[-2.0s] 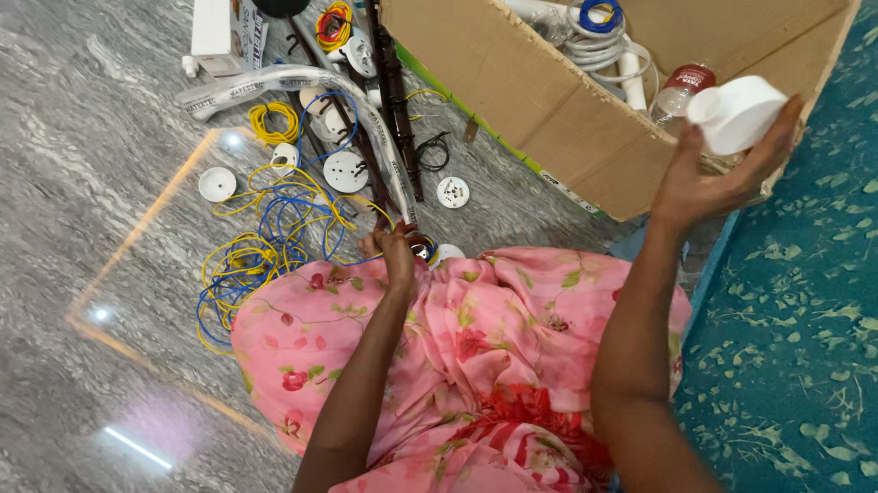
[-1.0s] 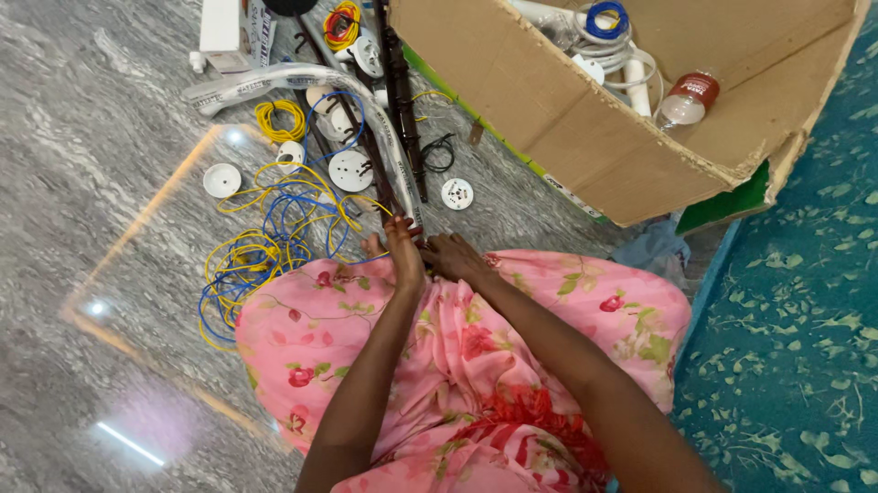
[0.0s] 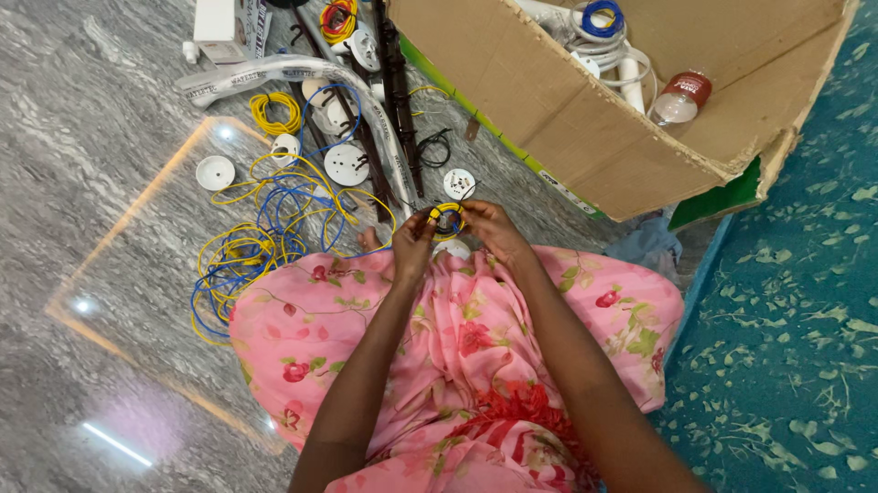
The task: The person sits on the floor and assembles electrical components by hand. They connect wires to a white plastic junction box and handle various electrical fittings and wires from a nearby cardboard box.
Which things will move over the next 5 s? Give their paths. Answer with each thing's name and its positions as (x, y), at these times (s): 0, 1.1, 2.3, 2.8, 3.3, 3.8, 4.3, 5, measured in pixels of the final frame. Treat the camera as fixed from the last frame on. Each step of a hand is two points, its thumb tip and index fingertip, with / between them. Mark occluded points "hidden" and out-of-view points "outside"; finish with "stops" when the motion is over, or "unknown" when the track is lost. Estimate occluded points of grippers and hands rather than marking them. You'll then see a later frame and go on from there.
small coil of yellow, blue and black wire: (446, 220) (479, 244) (479, 249) (474, 247) (474, 245) (482, 242) (471, 243) (478, 239)
left hand: (434, 223)/(432, 210) (438, 233)/(457, 239) (457, 245)/(454, 242) (442, 236)/(438, 236) (447, 237)/(454, 234) (455, 240)/(448, 241) (447, 235)/(444, 236) (452, 229)/(457, 229)
right hand: (466, 213)/(458, 207) (504, 207)/(500, 204) (497, 228)/(495, 224) (498, 222)/(496, 221) (487, 223)/(482, 220) (491, 215)/(487, 212) (482, 227)/(480, 223) (489, 221)/(485, 215)

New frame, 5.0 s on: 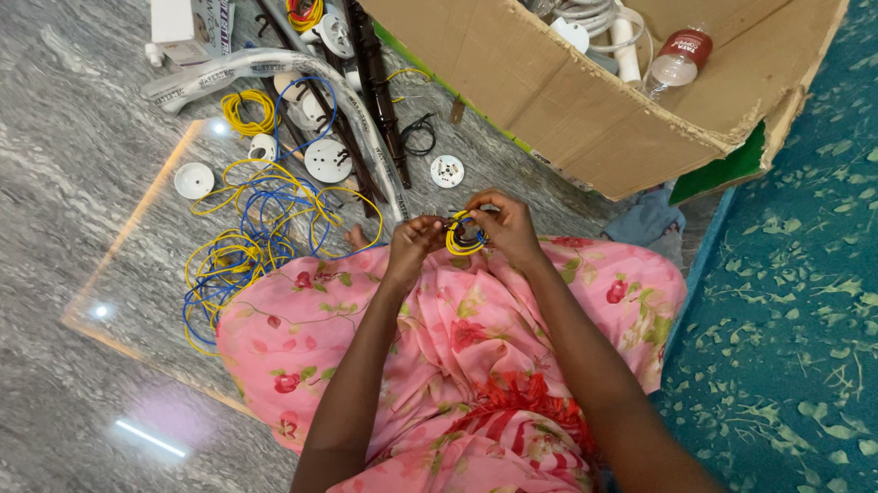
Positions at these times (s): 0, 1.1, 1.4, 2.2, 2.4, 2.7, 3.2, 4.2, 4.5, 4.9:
right hand: (474, 215)/(470, 209) (474, 213)/(461, 200) (495, 193)/(469, 200) (476, 212)/(473, 211) (475, 213)/(471, 210) (468, 216)/(467, 212) (459, 226)/(457, 215) (469, 215)/(474, 208) (464, 221)/(473, 209) (461, 220)/(474, 210)

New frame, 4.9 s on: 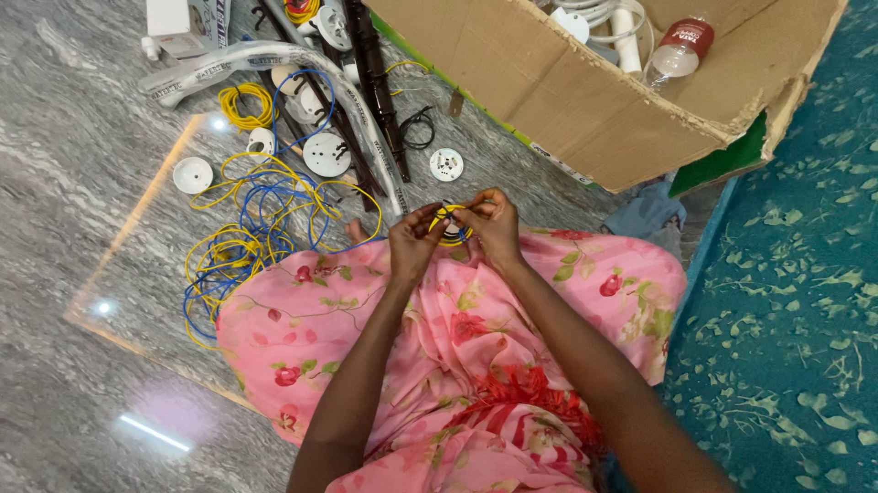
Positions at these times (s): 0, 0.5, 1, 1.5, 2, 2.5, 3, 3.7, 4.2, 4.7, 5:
small coil of yellow, blue and black wire: (450, 225) (448, 225) (443, 222) (442, 221) (442, 220) (438, 224) (725, 82) hidden hidden hidden hidden
left hand: (445, 223)/(439, 207) (444, 221)/(438, 206) (436, 217)/(428, 204) (436, 219)/(429, 203) (433, 216)/(427, 203) (434, 217)/(427, 203) (440, 215)/(436, 203) (393, 206)/(379, 197) (395, 208)/(387, 196) (424, 213)/(424, 203) (467, 279)/(468, 269)
right hand: (460, 212)/(473, 202) (459, 214)/(470, 204) (446, 230)/(463, 199) (454, 221)/(457, 203) (452, 216)/(464, 192) (446, 218)/(450, 201) (679, 132)/(743, 115) (499, 183)/(502, 171) (431, 220)/(426, 208) (617, 112)/(667, 95) (597, 125)/(615, 108)

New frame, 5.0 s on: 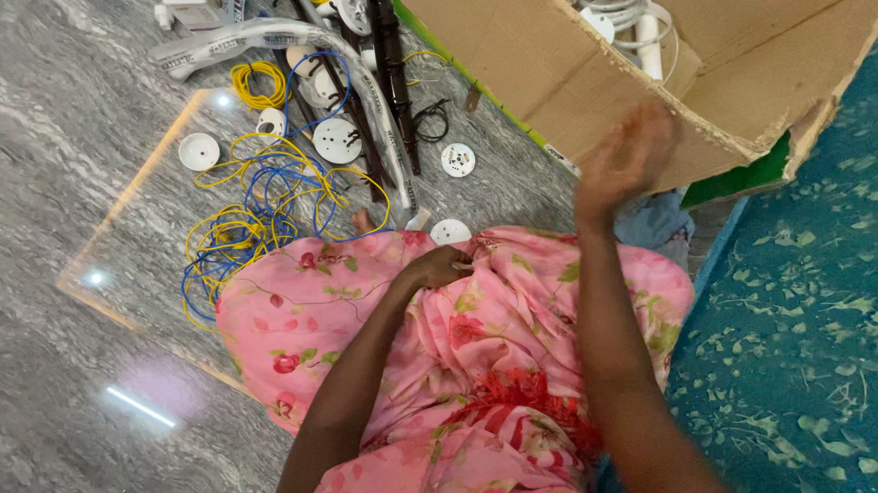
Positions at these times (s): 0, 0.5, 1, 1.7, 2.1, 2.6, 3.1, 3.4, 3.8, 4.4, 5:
plain white round cover plate: (450, 234) (491, 186) (529, 141) (693, 69) stops
white round ceiling rose with terminals: (458, 160) (458, 160) (458, 160) (463, 172) (465, 157) (682, 96) hidden hidden hidden hidden hidden
tangle of blue and yellow wires: (255, 223) (255, 223) (255, 223) (255, 223) (255, 223) (255, 223) (256, 238) (251, 214) (202, 167) (375, 156) (367, 141)
left hand: (471, 277)/(472, 267) (472, 292)/(476, 287) (472, 290)/(468, 289) (466, 277)/(466, 270) (472, 266)/(469, 259) (388, 195)/(371, 155) (309, 224)/(287, 212) (252, 197)/(239, 191) (117, 145)/(87, 148) unknown
right hand: (614, 129)/(633, 113) (454, 246)/(436, 226) (526, 143)/(541, 141) (456, 202)/(458, 172) (459, 174)/(470, 140) (680, 105)/(698, 101) (641, 122)/(674, 102) (639, 131)/(674, 110) (629, 139)/(684, 117) (440, 236)/(459, 194) (613, 132)/(616, 131)

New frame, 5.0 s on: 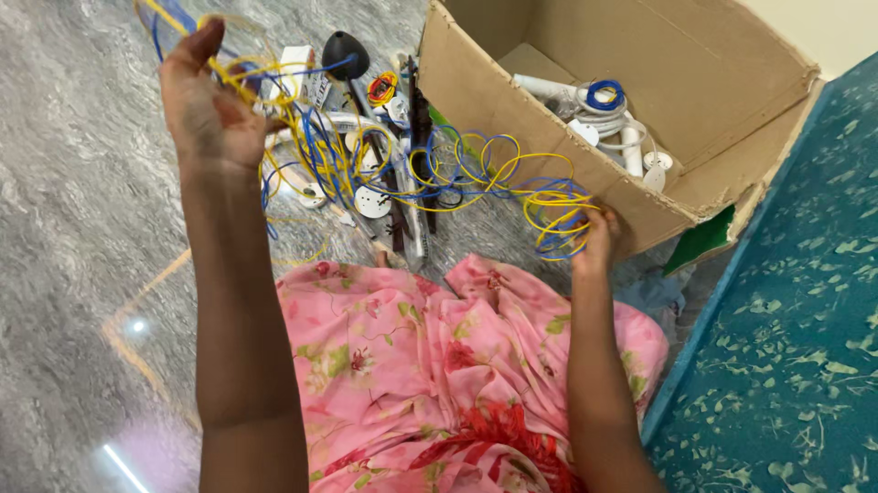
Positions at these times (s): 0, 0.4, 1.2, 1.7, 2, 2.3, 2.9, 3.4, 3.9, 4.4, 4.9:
tangle of blue and yellow wires: (391, 167) (407, 221) (384, 228) (403, 239) (407, 241) (372, 222) (403, 236) (397, 237) (389, 238) (378, 234) (381, 233)
left hand: (196, 33)/(210, 22) (87, 159)/(117, 142) outside unknown
right hand: (588, 204)/(590, 203) (767, 243)/(743, 245) (782, 281)/(749, 267) (789, 308)/(759, 290) (796, 297)/(781, 288) (649, 224)/(656, 225) (505, 264)/(521, 221) (478, 281)/(479, 263) (462, 282)/(474, 248) (467, 269)/(484, 238) (477, 268)/(472, 253)

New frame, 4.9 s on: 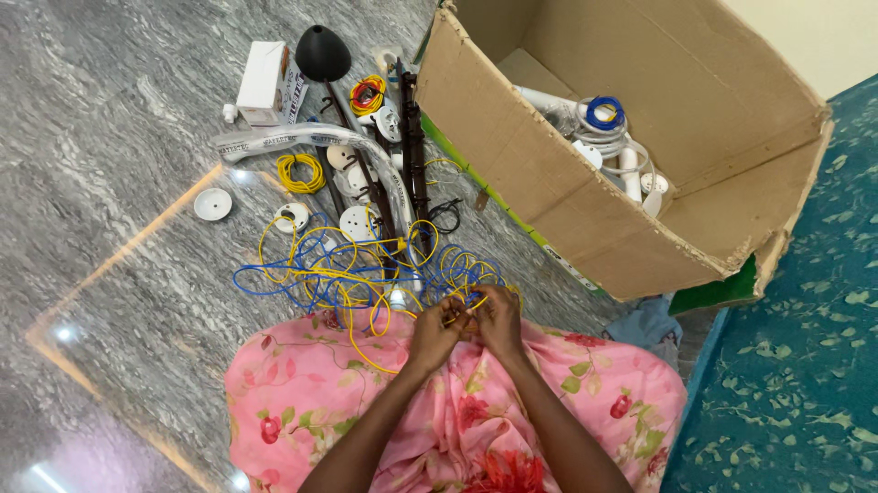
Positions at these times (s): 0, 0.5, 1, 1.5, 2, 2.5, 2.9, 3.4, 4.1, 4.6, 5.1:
tangle of blue and yellow wires: (379, 273) (378, 274) (377, 274) (377, 276) (376, 274) (375, 275) (377, 275) (377, 276) (407, 261) (392, 264) (391, 263)
left hand: (466, 313)/(465, 313) (473, 316)/(463, 313) (465, 307)/(458, 316) (470, 312)/(464, 315) (472, 314)/(465, 313) (475, 314)/(463, 317) (477, 317)/(465, 318) (480, 322)/(470, 314) (411, 298)/(377, 267) (400, 245)/(377, 225) (381, 229)/(372, 233)
right hand: (481, 306)/(476, 289) (480, 301)/(479, 286) (465, 305)/(484, 273) (460, 316)/(482, 275) (459, 318)/(482, 277) (460, 316)/(481, 277) (462, 314)/(484, 276) (470, 309)/(482, 278) (553, 273)/(560, 259) (520, 278)/(528, 263) (509, 279)/(519, 265)

